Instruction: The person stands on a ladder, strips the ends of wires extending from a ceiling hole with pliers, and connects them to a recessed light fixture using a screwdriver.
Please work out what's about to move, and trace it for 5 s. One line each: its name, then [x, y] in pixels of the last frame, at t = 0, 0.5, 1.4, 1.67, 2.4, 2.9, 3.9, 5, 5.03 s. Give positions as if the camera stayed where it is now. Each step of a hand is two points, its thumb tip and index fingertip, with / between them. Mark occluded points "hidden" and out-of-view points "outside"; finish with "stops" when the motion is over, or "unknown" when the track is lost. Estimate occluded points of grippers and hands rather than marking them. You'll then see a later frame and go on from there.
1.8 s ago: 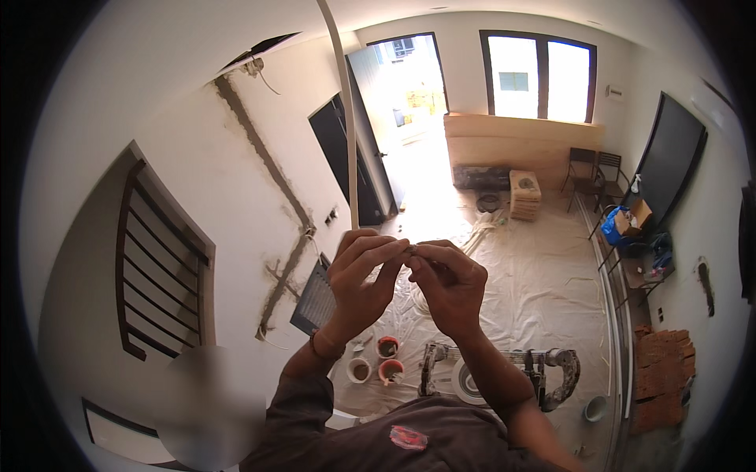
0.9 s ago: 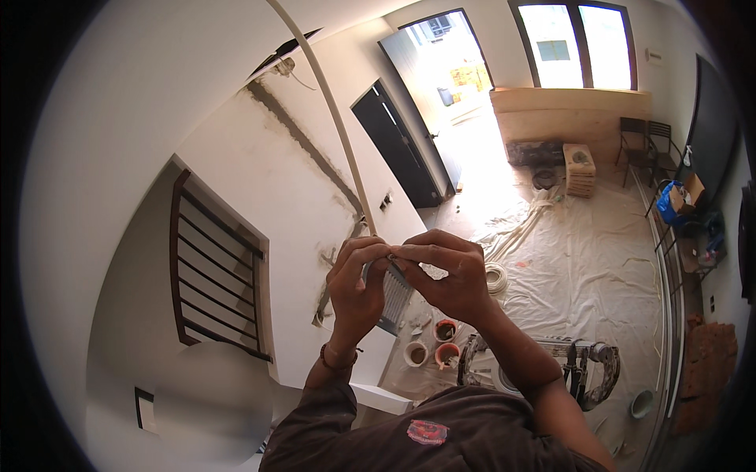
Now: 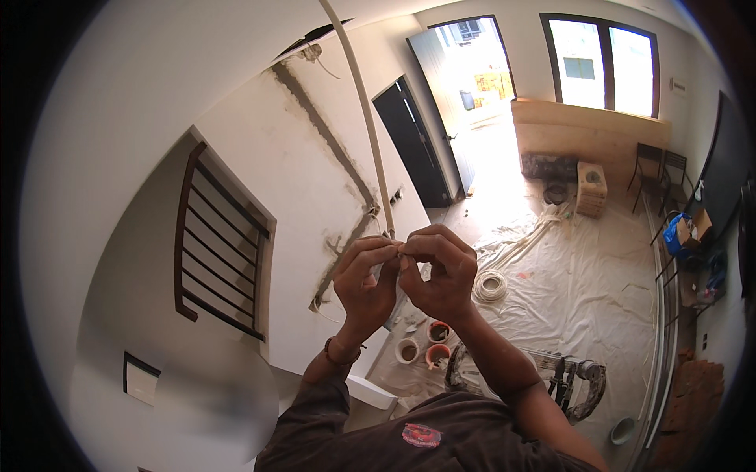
white electrical cable with split wire ends: [376, 147] [383, 143] [395, 148] [393, 147] [385, 153] [385, 151] [351, 182] [364, 176] [362, 176]
left hand: [400, 255]/[397, 248] [378, 254]/[377, 243] [432, 276]/[430, 254] [426, 253]/[429, 227] [430, 243]/[432, 237] [432, 239]/[433, 231] [388, 222]/[386, 214] [397, 219]/[398, 216] [396, 220]/[396, 217]
right hand: [401, 256]/[400, 247] [447, 228]/[437, 219] [436, 241]/[433, 230] [443, 238]/[436, 229] [465, 228]/[451, 230] [452, 235]/[456, 231] [556, 409]/[561, 404] [549, 392]/[559, 391] [549, 391]/[558, 390]

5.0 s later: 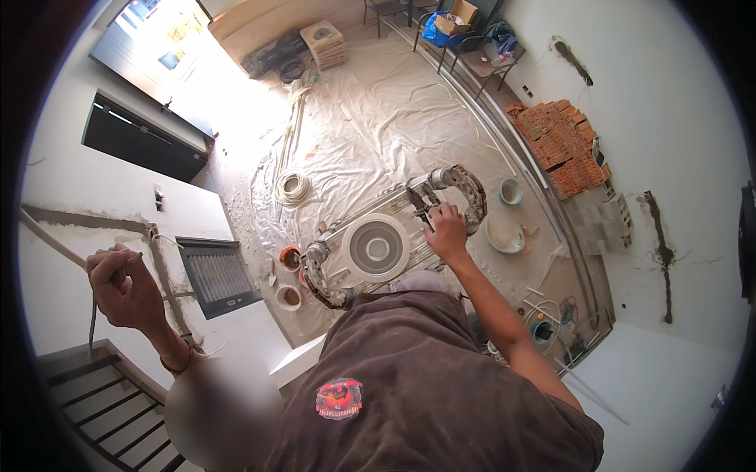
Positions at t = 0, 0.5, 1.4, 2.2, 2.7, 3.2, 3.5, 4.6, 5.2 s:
white electrical cable with split wire ends: [64, 250] [66, 237] [61, 205] hidden hidden hidden hidden hidden hidden
black combination pliers: [419, 204] [425, 211] [421, 201] [235, 235] [209, 192] [230, 181] [228, 199] [260, 207] [320, 267]
left hand: [125, 246]/[120, 245] [129, 231]/[123, 225] [151, 227]/[139, 219] [152, 269]/[132, 255] [149, 254]/[123, 232] [165, 208]/[150, 190] [163, 217]/[146, 206] [154, 252]/[139, 244] [146, 258]/[132, 248]
right hand: [426, 224]/[433, 216] [425, 227]/[434, 224] [429, 221]/[415, 212] [276, 266]/[262, 241] [239, 220]/[243, 198] [256, 213]/[255, 190] [249, 228]/[248, 208] [289, 209]/[270, 234] [323, 279]/[315, 279]

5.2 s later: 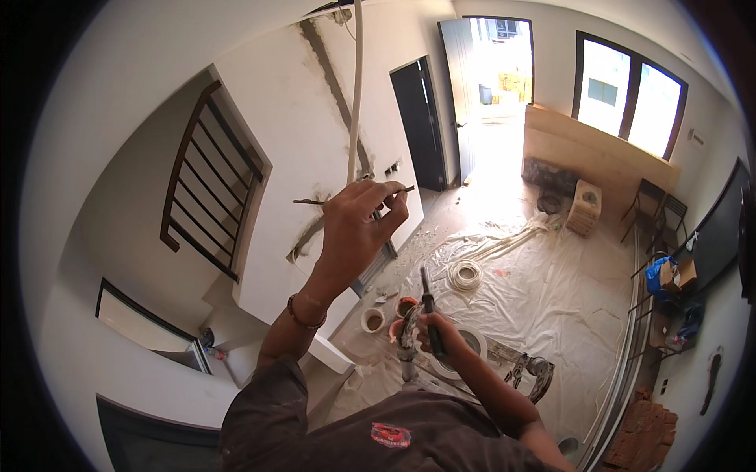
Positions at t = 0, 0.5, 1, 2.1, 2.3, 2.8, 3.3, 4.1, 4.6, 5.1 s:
white electrical cable with split wire ends: [356, 116] [354, 116] [361, 115] [359, 107] [363, 103] [365, 107] [368, 107] [362, 99] [376, 98] [412, 105]
black combination pliers: [430, 309] [449, 286] [439, 212] [423, 191] [417, 187] [414, 191] [414, 187] [473, 234] [479, 257] [519, 275]
left hand: [400, 198]/[401, 188] [401, 199]/[399, 190] [414, 201]/[410, 190] [429, 207]/[398, 197] [427, 203]/[395, 196] [423, 208]/[397, 198] [423, 205]/[391, 203] [386, 242]/[383, 229] [346, 210]/[353, 199] [456, 215]/[456, 209]
right hand: [422, 316]/[418, 313] [457, 305]/[468, 294] [432, 241]/[436, 222] [432, 207]/[444, 208] [419, 204]/[434, 209] [411, 211]/[420, 221] [410, 209]/[417, 220] [459, 246]/[457, 250] [470, 275]/[464, 275] [507, 295]/[502, 282]

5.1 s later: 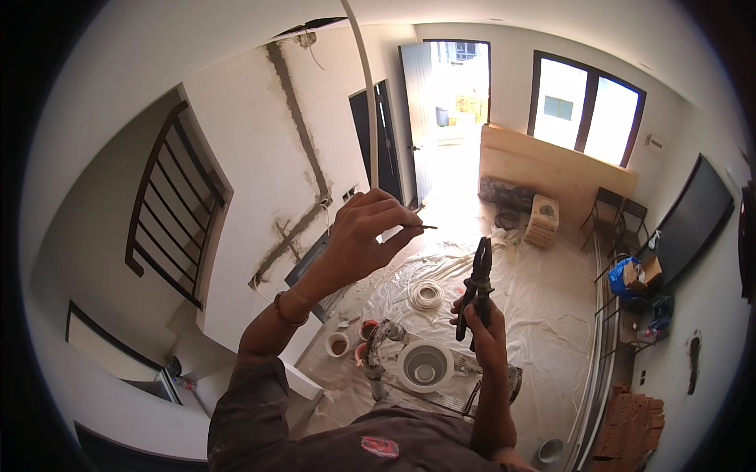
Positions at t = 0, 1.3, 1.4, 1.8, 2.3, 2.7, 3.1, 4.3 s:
white electrical cable with split wire ends: [373, 130] [357, 137] [356, 134] [360, 137] [362, 141] [360, 135] [351, 138] [359, 140]
black combination pliers: [478, 286] [427, 249] [431, 248] [435, 250] [471, 235] [453, 246] [439, 247] [415, 225]
left hand: [414, 231]/[414, 226] [389, 210]/[382, 217] [383, 201]/[380, 203] [402, 221]/[402, 210] [397, 227]/[401, 214] [392, 222]/[401, 216] [394, 221]/[388, 224] [395, 223]/[395, 217]
right hand: [468, 305]/[463, 294] [431, 273]/[442, 267] [430, 274]/[440, 267] [429, 276]/[435, 268] [448, 261]/[445, 257] [437, 272]/[433, 272] [429, 273]/[429, 271] [423, 249]/[427, 233]

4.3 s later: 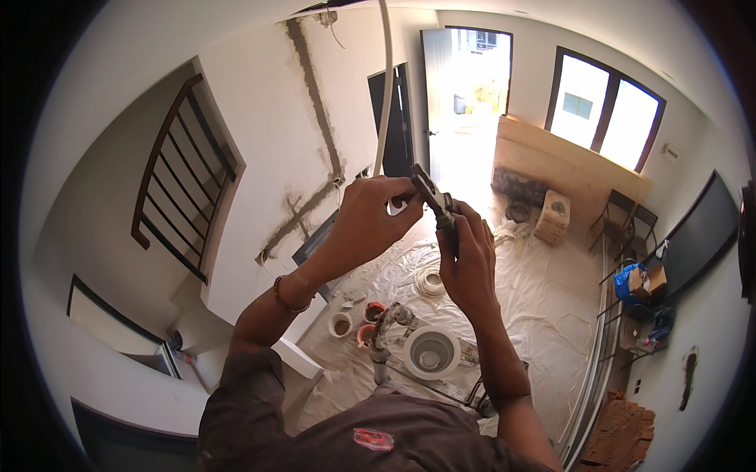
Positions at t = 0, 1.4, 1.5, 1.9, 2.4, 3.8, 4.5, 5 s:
white electrical cable with split wire ends: [385, 116] [348, 110] [354, 112] [306, 125] stops
black combination pliers: [438, 206] [506, 234] [516, 246] [494, 338] [477, 359] [465, 356] [385, 300] [385, 300]
silver recessed light fixture with white rim: [431, 353] [431, 353] [431, 353] [431, 353] [431, 353] [428, 294] [466, 288] [436, 255]
left hand: [420, 202]/[420, 195] [377, 190]/[358, 201] [374, 194]/[364, 196] [338, 208]/[300, 174] [382, 273]/[389, 267] [413, 281]/[424, 284] [432, 273]/[443, 271] [400, 275]/[398, 263]
right hand: [445, 232]/[450, 215] [518, 216]/[504, 222] [515, 249]/[501, 257] [476, 368]/[476, 368] [452, 388]/[468, 383] [440, 377]/[456, 374] [501, 333]/[509, 318] [444, 292]/[461, 281]

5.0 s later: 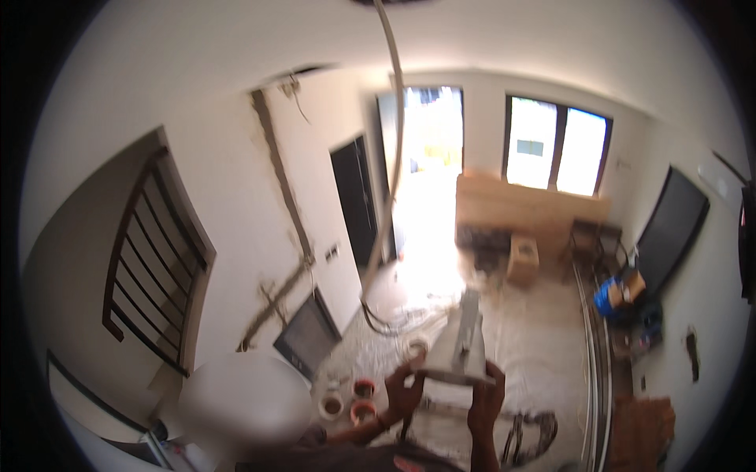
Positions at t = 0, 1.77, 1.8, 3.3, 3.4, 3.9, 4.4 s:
white electrical cable with split wire ends: [395, 189] [395, 189] [395, 189] [372, 237] [358, 239] [376, 230] [393, 235]
silver recessed light fixture with white rim: [461, 345] [468, 428] [465, 425] [341, 330] [332, 331] [325, 327] [346, 310]
left hand: [424, 369]/[420, 358] [408, 416]/[440, 379] [406, 418]/[438, 379] [322, 349]/[301, 326] [319, 350]/[296, 327] [307, 346]/[286, 327] [347, 342]/[315, 314]
right hand: [477, 379]/[487, 362] [488, 416]/[498, 395] [483, 412]/[492, 392] [370, 336]/[366, 318] [361, 336]/[356, 323] [361, 339]/[347, 327] [385, 341]/[374, 329]

